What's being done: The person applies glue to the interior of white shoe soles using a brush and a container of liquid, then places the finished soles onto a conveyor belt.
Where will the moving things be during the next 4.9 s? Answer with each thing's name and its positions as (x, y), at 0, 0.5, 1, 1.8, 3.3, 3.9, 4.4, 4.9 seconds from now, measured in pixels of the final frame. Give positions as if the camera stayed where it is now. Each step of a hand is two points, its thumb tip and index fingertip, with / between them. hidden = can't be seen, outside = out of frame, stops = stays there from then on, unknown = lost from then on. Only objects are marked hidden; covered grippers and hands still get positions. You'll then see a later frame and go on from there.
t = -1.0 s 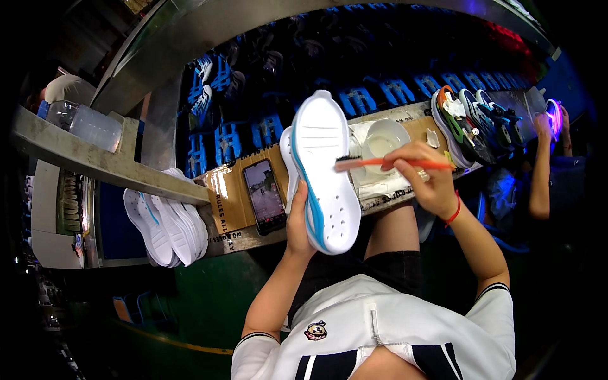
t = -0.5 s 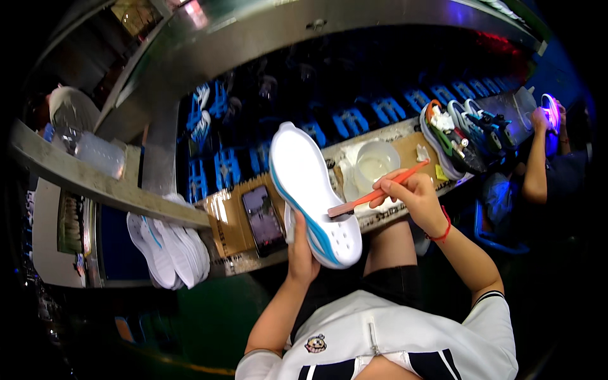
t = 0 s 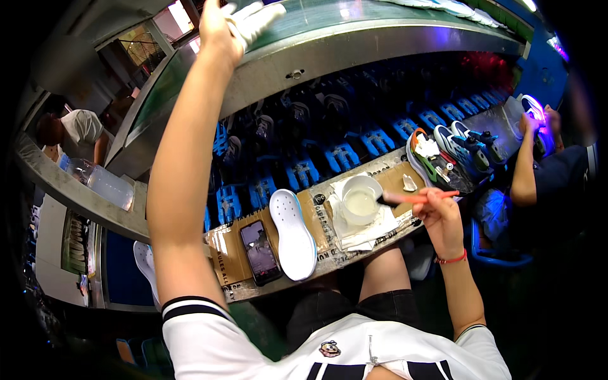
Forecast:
white shoe sole with blue trim: (293, 235) (293, 235) (274, 218) (302, 260) (309, 246) (324, 265) (292, 231) (315, 255)
orange-handled brush: (418, 198) (409, 229) (390, 187) (391, 182) (366, 249) (373, 194) (356, 245) (368, 174)
left hand: outside/(240, 1) (290, 222)/(299, 221) (271, 247)/(269, 227) (281, 269)/(321, 260) (292, 253)/(326, 245) (299, 264)/(342, 263) (279, 240)/(297, 226) (289, 261)/(332, 257)
right hand: (434, 194)/(420, 191) (422, 225)/(411, 225) (391, 183)/(387, 184) (392, 176)/(387, 179) (371, 246)/(363, 245) (375, 191)/(370, 193) (360, 244)/(353, 241) (373, 173)/(365, 176)

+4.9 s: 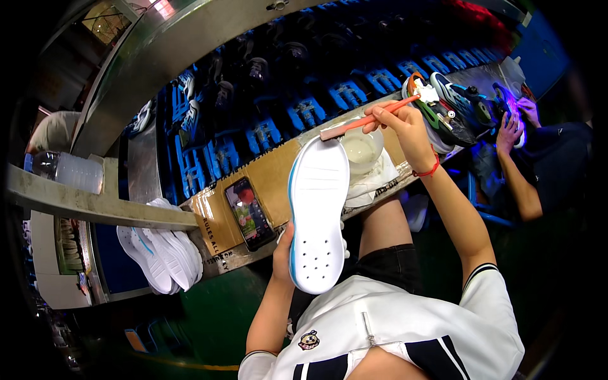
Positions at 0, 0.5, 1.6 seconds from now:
white shoe sole with blue trim: (317, 214) (298, 198) (291, 53)
orange-handled brush: (370, 118) (364, 159) (437, 122)
left hand: (285, 222)/(332, 212) (269, 210)/(306, 195) (235, 44)/(284, 16)
right hand: (376, 116)/(365, 120) (368, 161)/(361, 156) (449, 121)/(433, 111)

